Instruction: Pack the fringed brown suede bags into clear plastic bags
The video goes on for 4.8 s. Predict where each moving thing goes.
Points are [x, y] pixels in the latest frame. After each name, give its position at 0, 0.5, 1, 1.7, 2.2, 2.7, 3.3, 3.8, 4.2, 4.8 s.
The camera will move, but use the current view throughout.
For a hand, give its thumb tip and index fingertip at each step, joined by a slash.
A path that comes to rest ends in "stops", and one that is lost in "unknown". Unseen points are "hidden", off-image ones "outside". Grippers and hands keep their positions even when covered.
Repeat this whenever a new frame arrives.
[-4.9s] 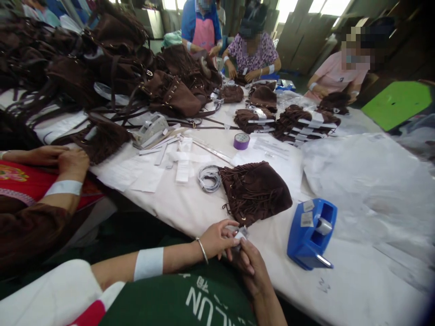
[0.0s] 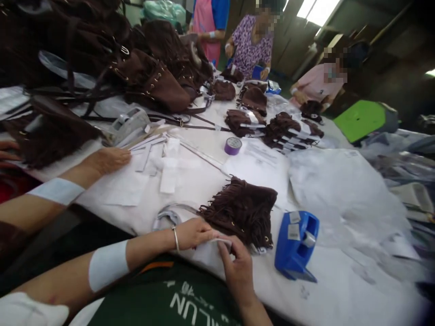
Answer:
white wrapping paper sheet: [211, 254] [222, 259] [231, 259] [227, 258] [224, 247] [222, 246] [222, 246] [226, 241] [219, 247] [224, 242]
left hand: [218, 233]/[205, 241] [233, 248]/[229, 248] [240, 241]/[240, 246] [236, 245]/[232, 246] [231, 240]/[230, 242] [226, 240]/[228, 237] [224, 247]/[225, 234] [216, 251]/[225, 235] [223, 244]/[224, 247] [227, 257]/[226, 241]
right hand: [221, 246]/[220, 238] [249, 222]/[253, 210] [246, 255]/[242, 244] [244, 252]/[240, 253] [232, 248]/[230, 245] [229, 243]/[227, 243] [228, 243]/[227, 246] [230, 242]/[225, 246] [230, 244]/[228, 246] [229, 250]/[226, 245]

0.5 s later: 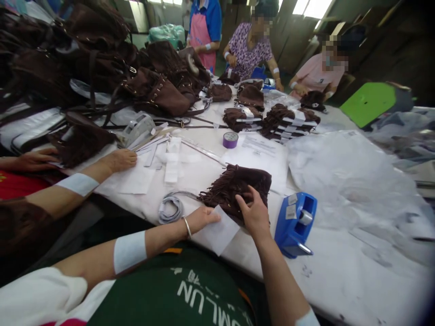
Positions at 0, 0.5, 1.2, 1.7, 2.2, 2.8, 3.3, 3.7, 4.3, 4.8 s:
white wrapping paper sheet: [217, 231] [226, 232] [224, 233] [222, 226] [220, 224] [220, 224] [223, 220] [217, 224] [221, 221] [221, 219]
left hand: [225, 219]/[224, 222] [232, 215]/[234, 222] [230, 220]/[229, 224] [226, 217]/[227, 221] [222, 218]/[225, 217] [220, 222]/[223, 214] [215, 229]/[223, 216] [217, 218]/[221, 224] [222, 230]/[224, 220] [214, 232]/[219, 213]
right hand: [240, 198]/[246, 190] [238, 226]/[235, 217] [237, 226]/[236, 230] [229, 225]/[228, 225] [225, 220]/[225, 223] [224, 220]/[225, 224] [225, 218]/[223, 224] [225, 220]/[225, 224] [224, 225]/[224, 224] [221, 222]/[222, 224]

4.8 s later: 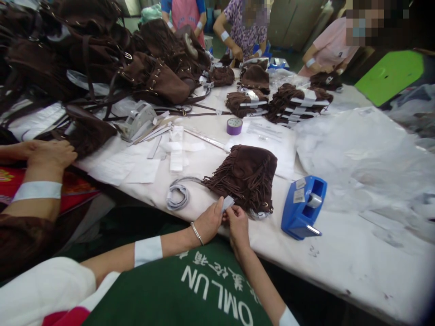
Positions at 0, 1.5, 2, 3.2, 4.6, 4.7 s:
white wrapping paper sheet: [227, 204] [230, 213] [229, 216] [220, 214] [224, 211] [224, 208]
left hand: [221, 216]/[224, 198] [229, 209]/[234, 216] [222, 206]/[227, 213] [224, 203]/[225, 207] [225, 201]/[229, 208] [229, 203]/[230, 208]
right hand: [227, 207]/[228, 209] [238, 212]/[237, 209] [237, 213]/[235, 216] [234, 208]/[236, 201] [231, 206]/[232, 214] [231, 207]/[231, 215]

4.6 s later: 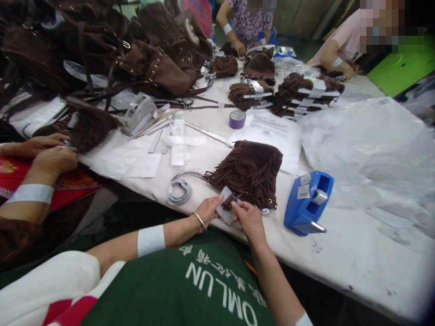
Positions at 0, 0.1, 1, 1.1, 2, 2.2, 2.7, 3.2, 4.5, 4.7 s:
left hand: [227, 196]/[231, 203] [231, 198]/[231, 203] [228, 202]/[230, 205] [226, 200]/[230, 206] [220, 211]/[226, 198] [220, 215]/[227, 203] [231, 208]/[229, 214] [232, 208]/[228, 212] [231, 208]/[229, 212] [231, 204]/[231, 209]
right hand: [232, 201]/[233, 209] [233, 202]/[233, 210] [232, 203]/[233, 207] [230, 201]/[232, 203] [232, 198]/[227, 204] [229, 200]/[228, 205] [231, 203]/[229, 205] [336, 217]/[323, 216] [232, 209]/[232, 211] [234, 210]/[232, 208]

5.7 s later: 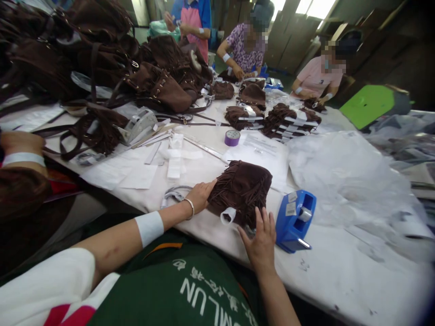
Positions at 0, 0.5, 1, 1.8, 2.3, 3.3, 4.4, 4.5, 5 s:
fringed brown suede bag: [241, 192] [235, 191] [242, 188] [240, 192] [234, 191] [224, 193] [219, 193] [218, 196] [224, 197]
white wrapping paper sheet: [228, 216] [230, 188] [242, 186] [238, 191] [229, 193] [229, 200] [226, 200] [223, 201] [244, 186]
coiled paper-wrapped strap: [175, 198] [175, 198] [162, 226] [217, 214] [212, 218] hidden hidden hidden hidden
left hand: [209, 198]/[218, 181] [207, 192]/[215, 182] [222, 190]/[224, 184] [210, 203]/[220, 185] [201, 215]/[208, 191] [218, 172]/[223, 171] [213, 173]/[212, 171] [208, 178]/[207, 168] [204, 194]/[213, 179]
right hand: [243, 225]/[258, 210] [249, 219]/[251, 202] [171, 239]/[166, 225] [226, 225]/[226, 210] [224, 208]/[223, 199] [248, 179]/[246, 177] [249, 202]/[243, 214] [243, 196]/[239, 203] [262, 183]/[258, 175]

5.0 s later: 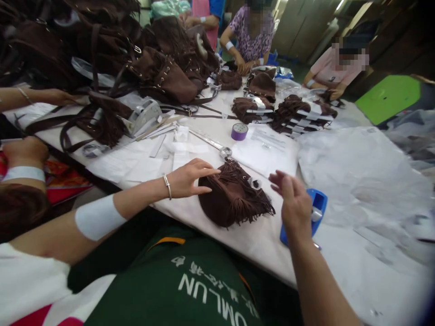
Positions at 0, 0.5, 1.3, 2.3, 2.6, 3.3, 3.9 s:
fringed brown suede bag: [233, 195] [238, 204] [240, 203] stops
white wrapping paper sheet: [255, 184] [256, 187] [258, 192] [254, 193] [255, 192] [254, 194] [256, 197]
left hand: [212, 190]/[222, 175] [217, 209]/[231, 205] [232, 234]/[246, 226] [238, 224]/[240, 226] [237, 222]/[243, 222] [227, 228]/[247, 222] unknown
right hand: [274, 181]/[269, 173] [250, 226]/[246, 207] [257, 232]/[252, 220] [257, 222]/[254, 225] [258, 220]/[259, 228] [256, 234]/[266, 221] [247, 218]/[239, 205]

